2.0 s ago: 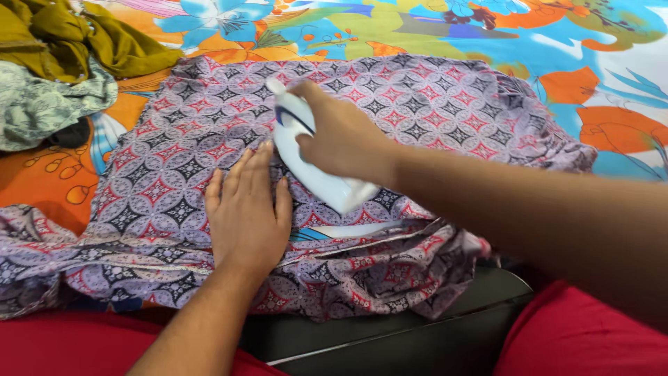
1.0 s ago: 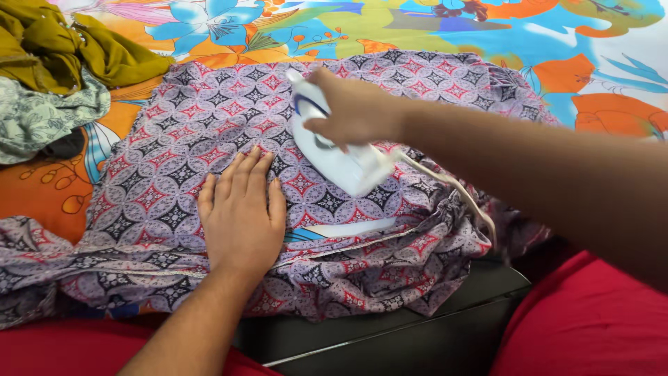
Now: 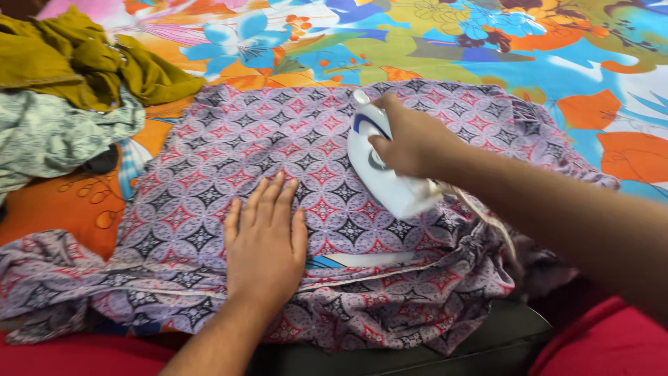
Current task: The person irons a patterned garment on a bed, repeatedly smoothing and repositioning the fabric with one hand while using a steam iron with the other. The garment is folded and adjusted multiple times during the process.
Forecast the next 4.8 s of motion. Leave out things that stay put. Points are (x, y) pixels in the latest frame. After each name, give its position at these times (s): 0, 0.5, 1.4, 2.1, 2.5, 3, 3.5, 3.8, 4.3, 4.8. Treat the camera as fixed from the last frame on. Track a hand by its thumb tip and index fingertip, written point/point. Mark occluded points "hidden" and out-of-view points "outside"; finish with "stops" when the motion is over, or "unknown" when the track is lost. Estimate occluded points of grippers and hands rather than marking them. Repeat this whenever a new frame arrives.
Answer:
white and blue steam iron: (388, 163) (381, 108) (398, 99) (409, 117) (394, 124) (336, 155) (330, 168) (395, 250) (211, 287) (320, 233)
purple patterned garment: (339, 209) (337, 207) (336, 208) (336, 210) (335, 213) (323, 216) (329, 230) (346, 212) (330, 228) (329, 235)
left hand: (300, 217)/(290, 182) (298, 216)/(287, 184) (296, 215)/(285, 182) (297, 215)/(286, 183) (297, 217)/(286, 185) (296, 218)/(285, 187) (293, 218)/(282, 189) (218, 202)/(194, 180) (128, 261)/(108, 269) (109, 225)/(112, 249)
right hand: (373, 142)/(381, 109) (372, 88)/(376, 65) (394, 79)/(399, 56) (404, 92)/(407, 66) (383, 97)/(390, 75) (326, 134)/(323, 104) (311, 148)/(308, 117) (384, 243)/(362, 187) (184, 306)/(90, 283) (305, 224)/(305, 202)

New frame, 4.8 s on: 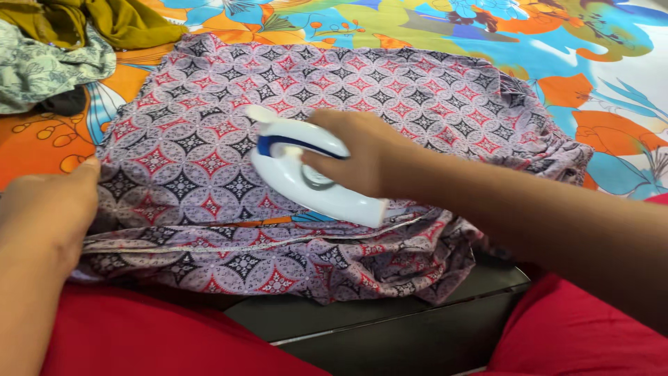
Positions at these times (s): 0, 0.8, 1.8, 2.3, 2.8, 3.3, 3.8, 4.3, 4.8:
white and blue steam iron: (315, 173) (200, 219) (141, 149) (169, 141) (298, 185) (254, 114) (267, 125) (344, 156) (374, 148)
purple patterned garment: (324, 178) (318, 164) (291, 204) (293, 203) (323, 170) (313, 174) (322, 181) (305, 174) (318, 168)
left hand: (98, 161)/(100, 188) (75, 186)/(69, 185) (79, 166)/(65, 192) (91, 171)/(72, 196) (59, 125)/(58, 167) (116, 101)/(105, 115) (112, 102)/(88, 113) (105, 123)/(82, 128) (105, 130)/(83, 135)
right hand: (302, 162)/(302, 143) (179, 207)/(181, 186) (122, 127)/(127, 106) (159, 116)/(158, 103) (294, 170)/(296, 151) (244, 91)/(250, 89) (256, 100)/(262, 88) (341, 134)/(348, 116) (369, 126)/(381, 115)

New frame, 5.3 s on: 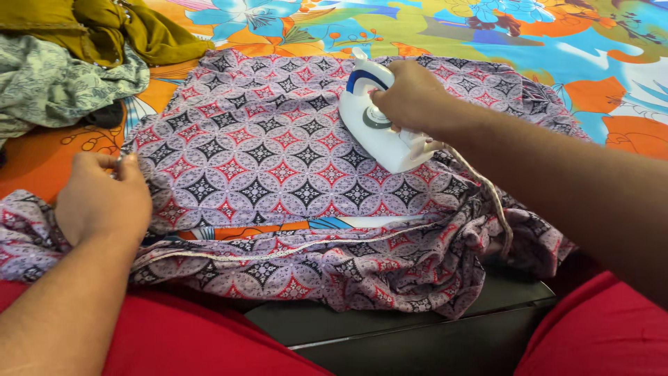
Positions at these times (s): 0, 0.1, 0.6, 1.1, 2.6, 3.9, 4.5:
white and blue steam iron: (382, 119) (379, 129) (372, 102) (380, 134) (315, 173) (306, 163) (281, 115)
left hand: (129, 159)/(106, 169) (114, 163)/(97, 176) (125, 163)/(103, 172) (136, 162)/(114, 166) (207, 168)/(198, 148) (204, 164)/(193, 148) (204, 163)/(192, 148)
right hand: (369, 95)/(377, 94) (369, 107)/(379, 106) (363, 79)/(373, 76) (373, 116)/(382, 110) (313, 158)/(317, 148) (290, 145)/(299, 127) (271, 92)/(276, 87)

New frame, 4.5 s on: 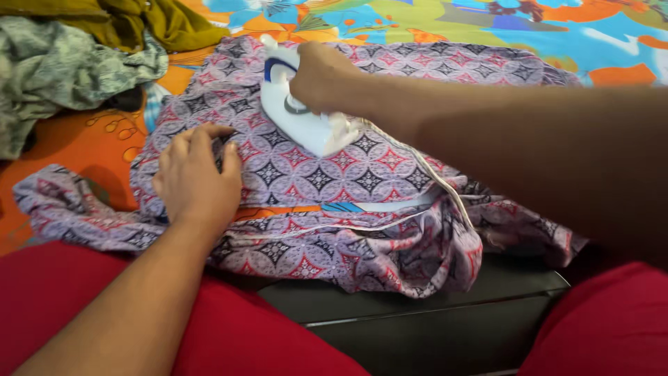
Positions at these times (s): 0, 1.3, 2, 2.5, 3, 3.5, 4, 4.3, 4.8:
white and blue steam iron: (303, 104) (417, 114) (530, 98) (662, 66) outside outside outside (650, 25) (650, 25)
purple patterned garment: (350, 169) (359, 169) (373, 168) (399, 159) (411, 155) (417, 152) (399, 147) (396, 148) (381, 156)
left hand: (231, 151)/(220, 137) (316, 165)/(300, 138) (311, 171)/(299, 142) (385, 149)/(371, 117) (451, 139)/(438, 108) (441, 140)/(435, 108) (423, 179)/(421, 133) (393, 211)/(398, 148) (349, 201)/(363, 156)
right hand: (293, 82)/(299, 76) (419, 70)/(432, 66) (500, 91)/(518, 66) (587, 91)/(605, 84) (649, 111)/outside outside (590, 54)/(634, 20) (445, 81)/(452, 55) (370, 82)/(367, 69)

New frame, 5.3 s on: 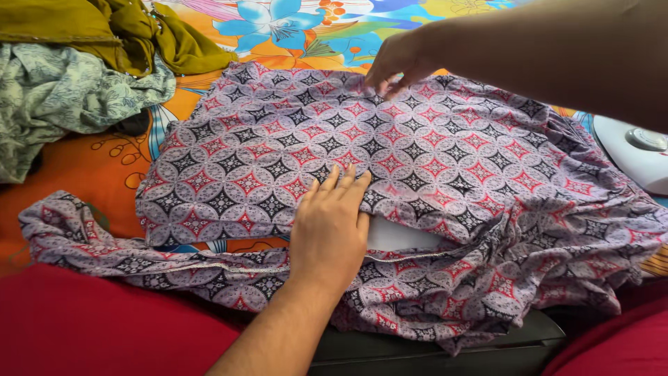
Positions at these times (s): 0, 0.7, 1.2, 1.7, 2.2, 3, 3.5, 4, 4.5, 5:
white and blue steam iron: (640, 149) (640, 149) (640, 149) (640, 149) (640, 149) (640, 149) (640, 149) outside outside (587, 97)
purple patterned garment: (391, 193) (436, 197) (449, 202) (445, 206) (446, 210) (439, 201) (466, 197) (472, 192) (450, 199) (443, 193)
left hand: (364, 209)/(365, 171) (558, 259)/(548, 195) (433, 230)/(413, 157) (355, 183)/(318, 152) (340, 191)/(311, 189) (319, 179)/(298, 173) (423, 157)/(408, 117) (485, 170)/(467, 123) (477, 211)/(437, 153) (475, 214)/(439, 153)
right hand: (387, 100)/(370, 90) (514, 52)/(522, 65) (465, 131)/(476, 103) (431, 108)/(433, 101) (390, 95)/(392, 98) (417, 131)/(415, 107) (577, 88)/(585, 71) (639, 116)/(662, 106) (552, 118)/(567, 108) (526, 81)/(535, 84)

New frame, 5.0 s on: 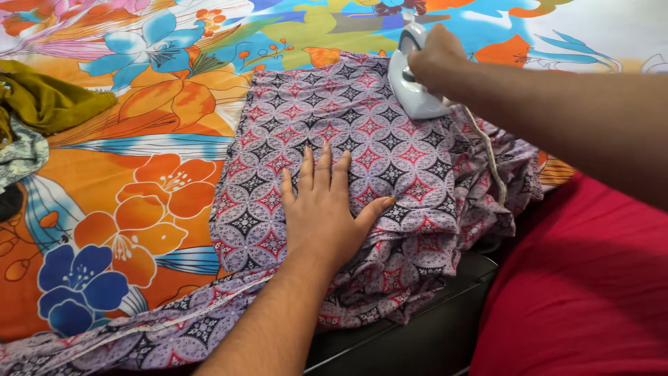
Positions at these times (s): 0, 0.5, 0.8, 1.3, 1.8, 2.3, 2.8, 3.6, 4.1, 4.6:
white and blue steam iron: (417, 73) (410, 188) (411, 273) (263, 287) (424, 369) (284, 287) (271, 238) (257, 221) (262, 267) (263, 166)
purple patterned garment: (355, 188) (358, 207) (360, 211) (377, 205) (358, 218) (367, 222) (350, 226) (353, 221) (350, 235) (337, 217)
left hand: (388, 201)/(341, 148) (372, 216)/(334, 164) (258, 223)/(213, 202) (241, 256)/(222, 265) (235, 258)/(216, 267) (224, 249)/(196, 252) (238, 247)/(219, 214) (253, 248)/(228, 220) (261, 245)/(229, 213) (267, 243)/(236, 212)
right hand: (411, 57)/(421, 58) (388, 130)/(390, 131) (362, 151)/(365, 141) (249, 234)/(259, 206) (364, 182)/(366, 162) (277, 215)/(278, 191) (282, 147)/(295, 127) (260, 139)/(278, 115) (278, 157)/(296, 144) (282, 87)/(297, 85)

